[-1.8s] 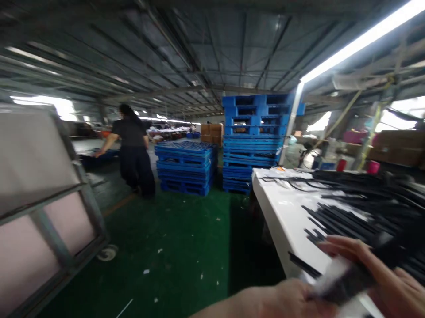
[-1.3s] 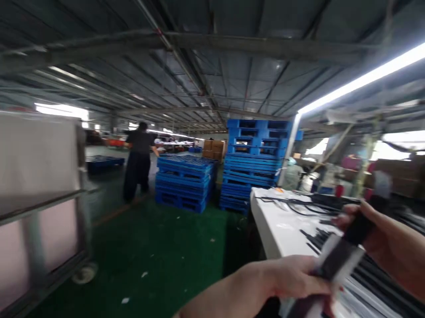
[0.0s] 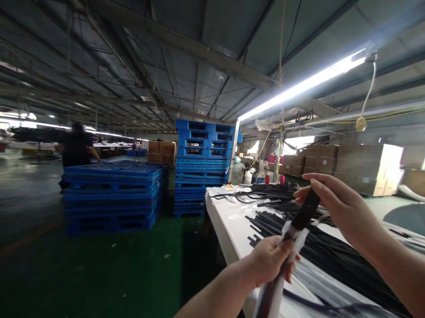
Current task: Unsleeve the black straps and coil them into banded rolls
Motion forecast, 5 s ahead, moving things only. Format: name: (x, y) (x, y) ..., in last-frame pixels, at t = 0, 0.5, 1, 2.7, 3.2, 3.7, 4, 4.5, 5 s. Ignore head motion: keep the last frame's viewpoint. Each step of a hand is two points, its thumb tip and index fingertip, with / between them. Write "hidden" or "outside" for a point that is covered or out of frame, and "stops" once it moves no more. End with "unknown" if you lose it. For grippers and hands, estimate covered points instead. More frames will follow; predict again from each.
black straps in clear sleeves: (291, 243) (301, 227) (299, 276) (304, 295) (300, 302) (316, 304) (316, 297) (316, 264) (330, 248)
left hand: (291, 239)/(296, 260) (303, 224)/(307, 249) (313, 261)/(316, 283) unknown
right hand: (310, 182)/(303, 180) (327, 158)/(320, 156) (298, 249)/(296, 268) (292, 282)/(297, 304) (299, 271)/(295, 283) (326, 260)/(311, 264) (330, 252)/(320, 266) (346, 225)/(338, 225) (352, 216)/(343, 221)

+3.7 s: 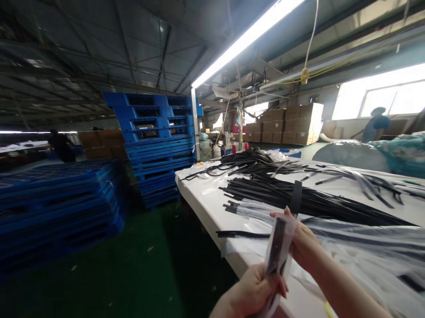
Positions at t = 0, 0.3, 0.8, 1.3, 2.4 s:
black straps in clear sleeves: (280, 247) (279, 241) (277, 217) (286, 199) (320, 217)
left hand: (281, 278)/(282, 302) (274, 266)/(287, 283) (274, 244)/(279, 267) (287, 222)/(292, 242) (339, 239)/(333, 259)
right hand: (285, 209)/(274, 215) (288, 201)/(281, 215) (301, 175)/(293, 176) (307, 165)/(298, 171) (362, 198)/(321, 208)

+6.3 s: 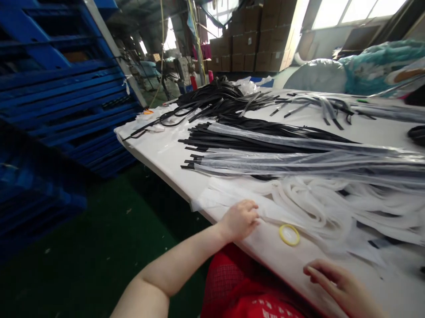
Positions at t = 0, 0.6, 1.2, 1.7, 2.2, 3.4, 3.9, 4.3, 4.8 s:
long clear plastic sleeves: (239, 201) (252, 261) (211, 254) (201, 234) (198, 237) (206, 220) (171, 297) outside outside
left hand: (259, 222)/(259, 217) (291, 254)/(290, 232) (236, 241)/(229, 222) (210, 211)/(215, 213) (213, 211)/(216, 210) unknown
right hand: (308, 271)/(306, 278) (308, 284)/(304, 290) (242, 227)/(232, 221) (228, 205)/(232, 212) (224, 208)/(229, 212) (312, 215)/(300, 206) (301, 200)/(295, 186) (260, 204)/(262, 190) (201, 309)/outside

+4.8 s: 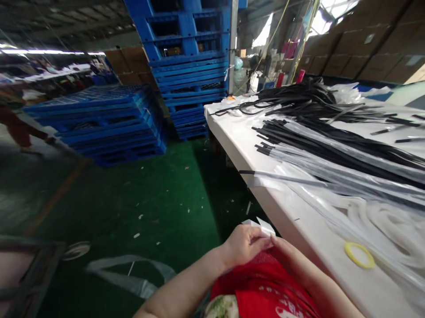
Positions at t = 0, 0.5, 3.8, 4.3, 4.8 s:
long clear plastic sleeves: (262, 229) (271, 230) (226, 188) (241, 201) (267, 223)
left hand: (272, 243)/(275, 246) (274, 256)/(268, 257) (228, 192)/(229, 191) unknown
right hand: (271, 234)/(255, 240) (271, 232)/(262, 232) unknown

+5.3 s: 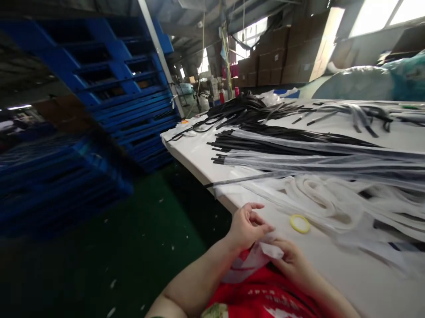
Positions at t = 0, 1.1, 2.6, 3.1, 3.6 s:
long clear plastic sleeves: (259, 256) (233, 233) hidden hidden (196, 208)
pair of black straps: hidden hidden (258, 145) (255, 146) (233, 152)
left hand: (276, 228)/(262, 208) (234, 217)/(235, 218) unknown
right hand: (265, 252)/(262, 262) (248, 233)/(252, 247) (242, 148)/(244, 149) (250, 142)/(251, 142) (230, 156)/(230, 157)

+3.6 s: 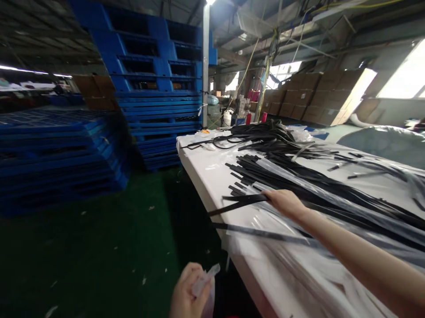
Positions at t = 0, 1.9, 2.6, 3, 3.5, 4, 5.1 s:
long clear plastic sleeves: (206, 283) outside outside outside outside outside outside
pair of black straps: (272, 198) (283, 306) (270, 310) outside outside outside outside
left hand: (211, 279)/(209, 287) outside outside outside outside outside outside
right hand: (265, 201)/(263, 200) outside outside outside outside outside outside

